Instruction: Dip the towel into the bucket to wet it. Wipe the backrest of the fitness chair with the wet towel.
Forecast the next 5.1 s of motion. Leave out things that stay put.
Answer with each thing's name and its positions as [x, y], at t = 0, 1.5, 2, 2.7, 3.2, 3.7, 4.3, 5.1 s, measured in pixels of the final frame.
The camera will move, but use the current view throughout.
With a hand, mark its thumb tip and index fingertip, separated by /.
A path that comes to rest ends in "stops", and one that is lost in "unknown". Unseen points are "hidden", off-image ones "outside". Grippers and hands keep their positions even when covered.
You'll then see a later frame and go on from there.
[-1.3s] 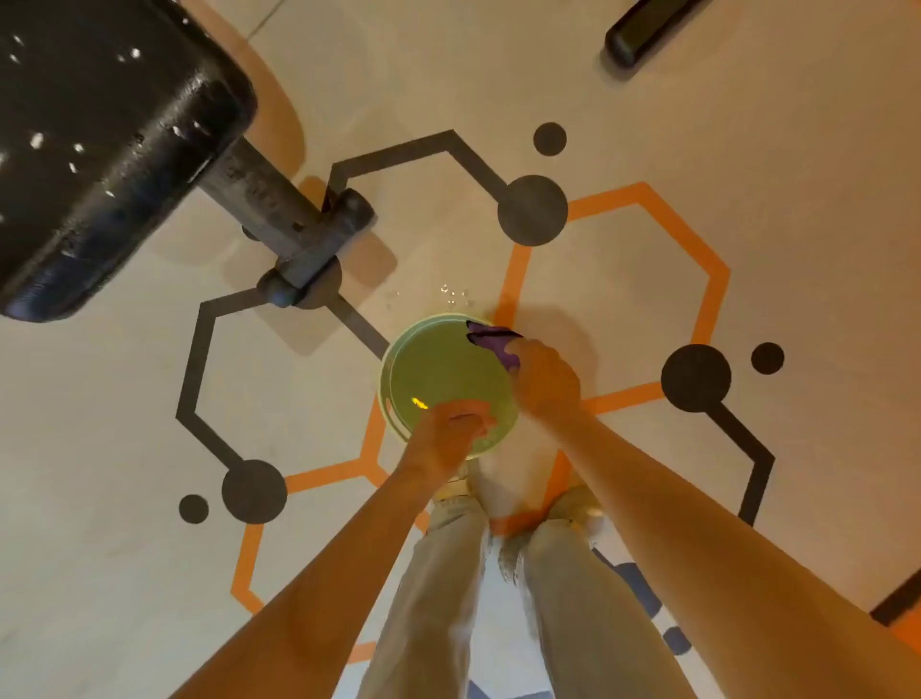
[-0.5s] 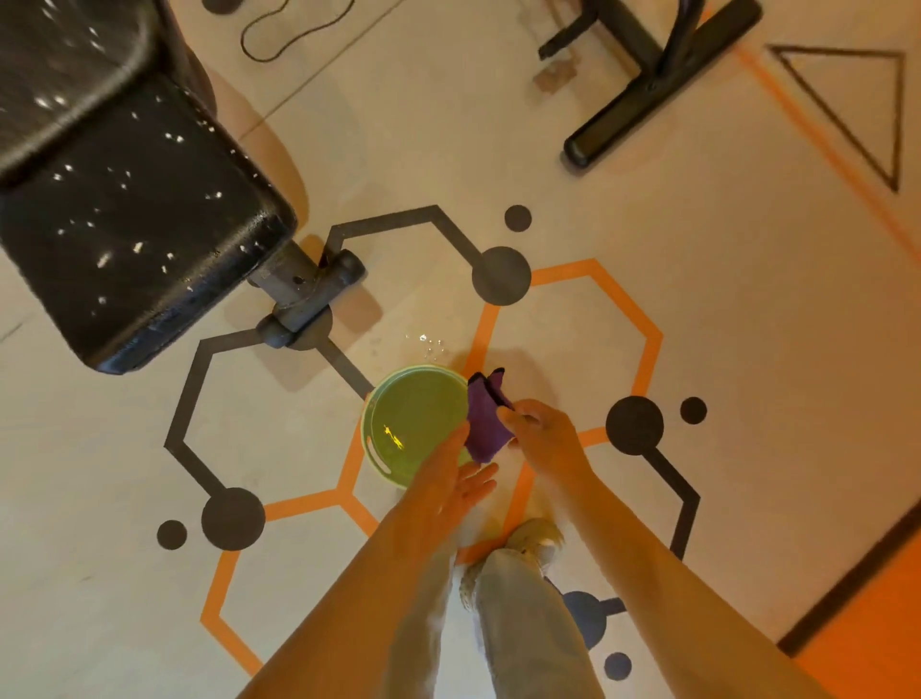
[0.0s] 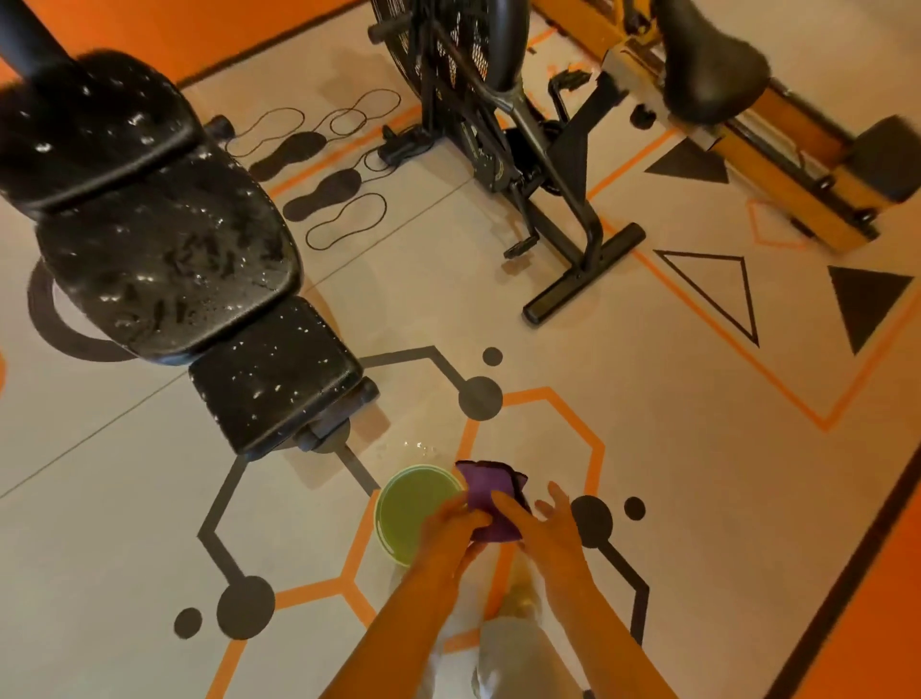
purple towel: [492, 499] hidden hidden [250, 13] [134, 28] [95, 47] [105, 61] [98, 65]

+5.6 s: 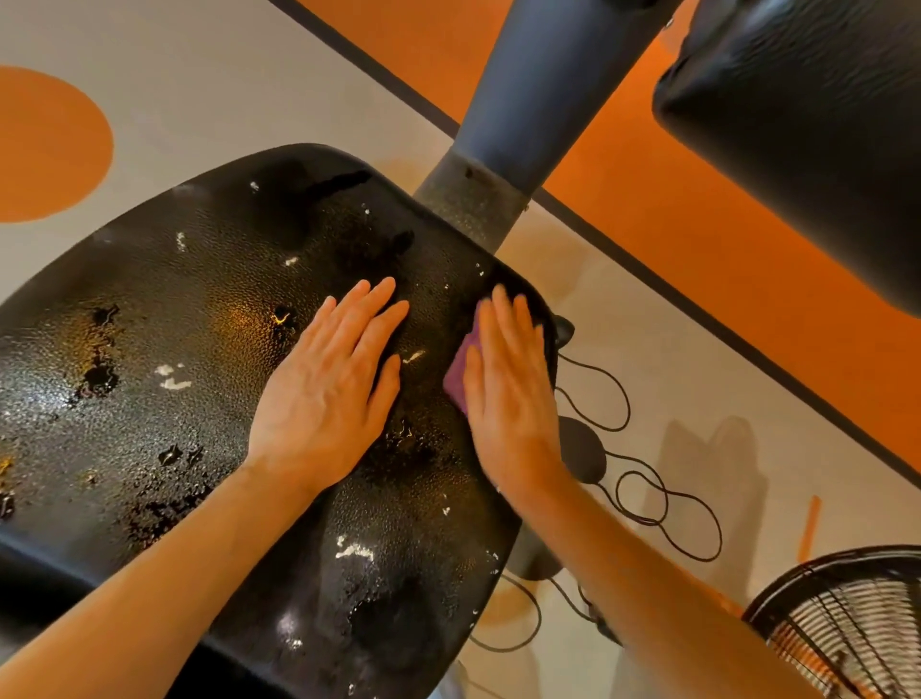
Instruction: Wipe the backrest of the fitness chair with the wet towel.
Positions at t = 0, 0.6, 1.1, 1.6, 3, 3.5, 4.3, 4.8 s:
purple towel: [482, 356] [489, 354] [496, 276] [451, 323] [425, 242] [452, 263] [387, 244] [303, 165]
left hand: [396, 357]/[397, 300] [397, 358]/[398, 301] [397, 359]/[400, 301] [254, 382]/[232, 313] stops
right hand: [475, 348]/[492, 306] [446, 361]/[499, 304] [484, 265]/[499, 246] [415, 332]/[445, 285] [391, 255]/[417, 209] [434, 290]/[436, 230] [373, 273]/[360, 211] [266, 178]/[268, 131]

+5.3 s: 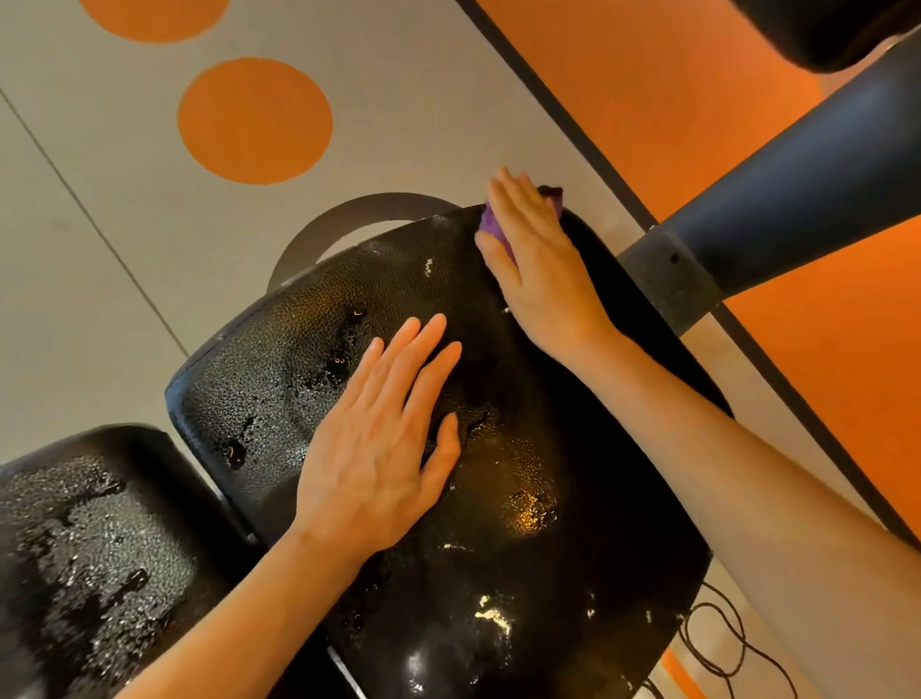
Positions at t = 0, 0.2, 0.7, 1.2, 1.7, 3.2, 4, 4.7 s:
purple towel: [515, 219] [550, 327] [516, 329] [519, 268] [582, 237] [454, 223] [445, 353] [428, 357]
left hand: [453, 412]/[449, 342] [453, 414]/[449, 344] [453, 412]/[449, 342] [452, 411]/[447, 342] [451, 411]/[448, 339] [309, 423]/[270, 337] stops
right hand: [483, 233]/[495, 179] [529, 358]/[532, 294] [500, 361]/[495, 297] [505, 280]/[512, 227] [569, 233]/[590, 193] [444, 244]/[426, 216] [427, 386]/[426, 321] [414, 403]/[408, 336]

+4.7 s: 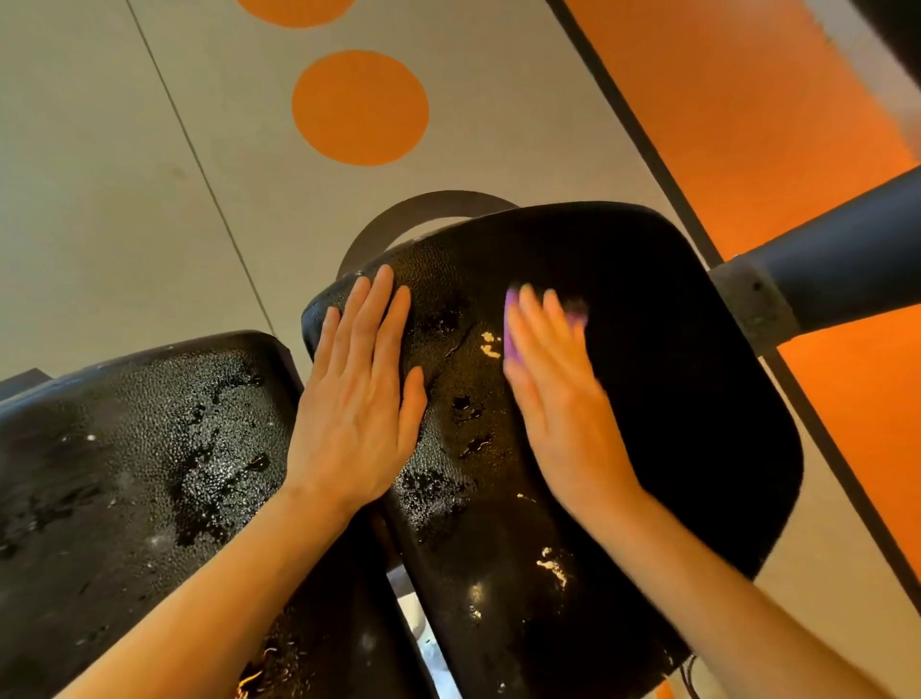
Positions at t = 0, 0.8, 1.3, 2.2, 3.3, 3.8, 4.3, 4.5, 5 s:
purple towel: [535, 323] [504, 360] [483, 403] [542, 238] [357, 293] [360, 367] [425, 503] [408, 351] [433, 432]
left hand: [419, 363]/[399, 283] [330, 437]/[321, 353] [328, 438]/[319, 355] [329, 437]/[321, 352] [326, 433]/[302, 349] [295, 469]/[262, 382] stops
right hand: [516, 362]/[519, 302] [479, 390]/[489, 330] [461, 441]/[465, 374] [520, 244]/[541, 202] [330, 323]/[332, 268] [347, 423]/[331, 368] [409, 560]/[388, 493] [379, 381]/[386, 323] [410, 476]/[413, 409]

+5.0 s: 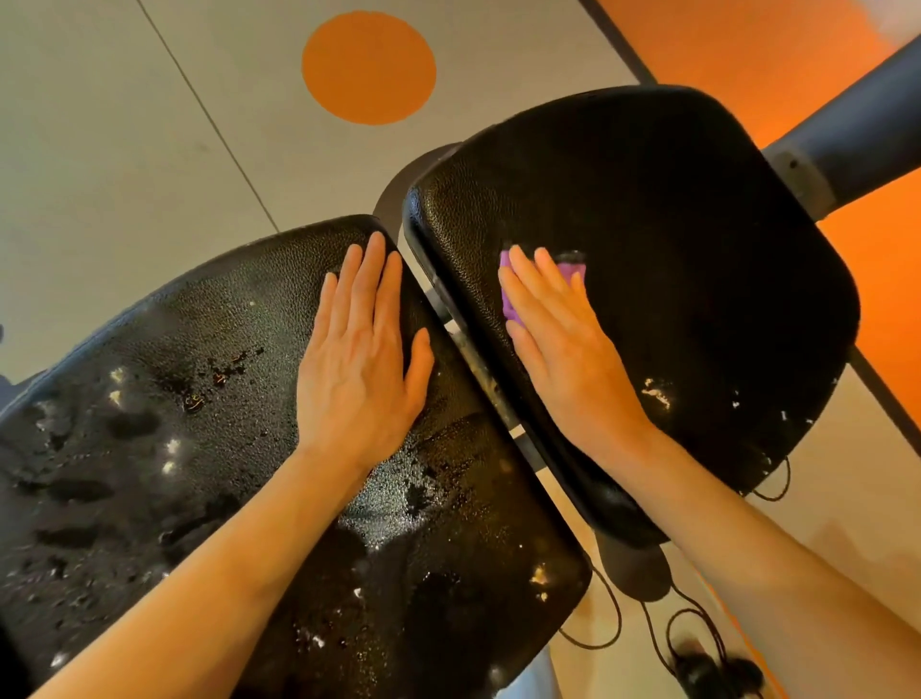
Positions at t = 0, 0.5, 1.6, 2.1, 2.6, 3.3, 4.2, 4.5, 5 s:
purple towel: [538, 285] [585, 383] [622, 437] [622, 376] [655, 290] [607, 474] [649, 425] [738, 336] [685, 419]
left hand: [420, 325]/[384, 250] [421, 326]/[385, 251] [525, 458]/[505, 375] [525, 459]/[506, 381] [522, 457]/[510, 381] [522, 460]/[519, 385] [529, 477]/[553, 414] stops
right hand: [522, 325]/[514, 271] [564, 419]/[558, 361] [605, 482]/[602, 417] [620, 400]/[608, 347] [636, 309]/[634, 267] [611, 519]/[585, 460] [617, 468]/[614, 412] [721, 364]/[722, 320] [652, 445]/[648, 401]

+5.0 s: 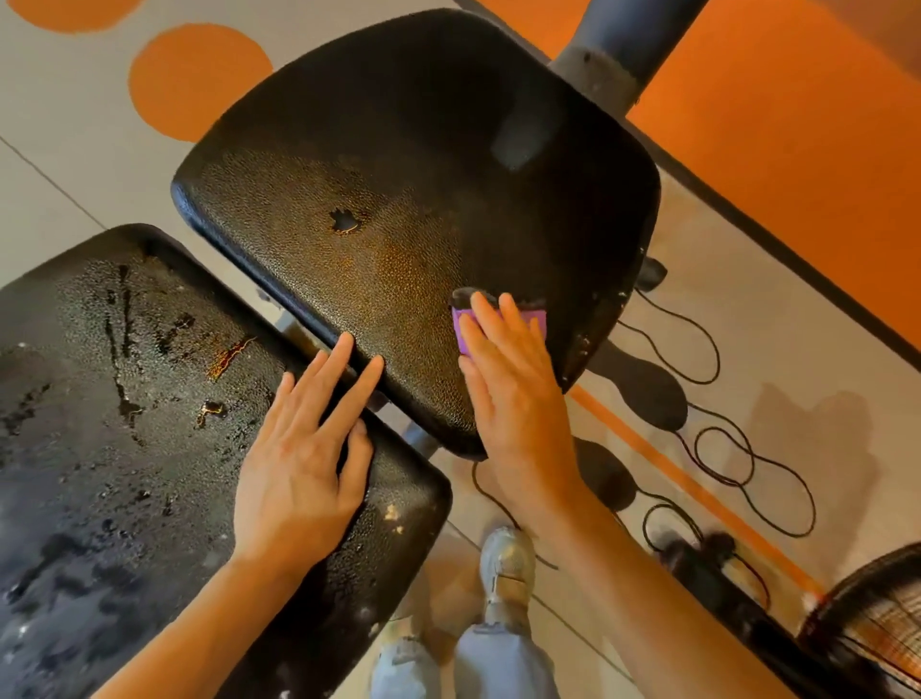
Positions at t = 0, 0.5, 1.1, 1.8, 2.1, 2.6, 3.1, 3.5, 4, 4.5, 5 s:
purple towel: [497, 326] [575, 256] [504, 345] [606, 293] [587, 273] [610, 232] [546, 323] [530, 305] [538, 305] [590, 400] [495, 477]
left hand: [363, 425]/[375, 360] [361, 426]/[374, 358] [384, 418]/[390, 342] [472, 373]/[477, 309] [476, 371]/[486, 303] [486, 347]/[497, 284] [486, 349]/[497, 287] [485, 349]/[499, 285] [487, 347]/[499, 283] [472, 399]/[505, 344] [511, 405]/[546, 354]
right hand: [470, 359]/[464, 320] [556, 293]/[568, 242] [494, 369]/[490, 325] [564, 303]/[598, 252] [579, 255]/[581, 223] [600, 226]/[593, 201] [521, 331]/[520, 287] [512, 310]/[512, 262] [531, 301]/[523, 261] [615, 385]/[641, 351] [495, 464]/[541, 444]

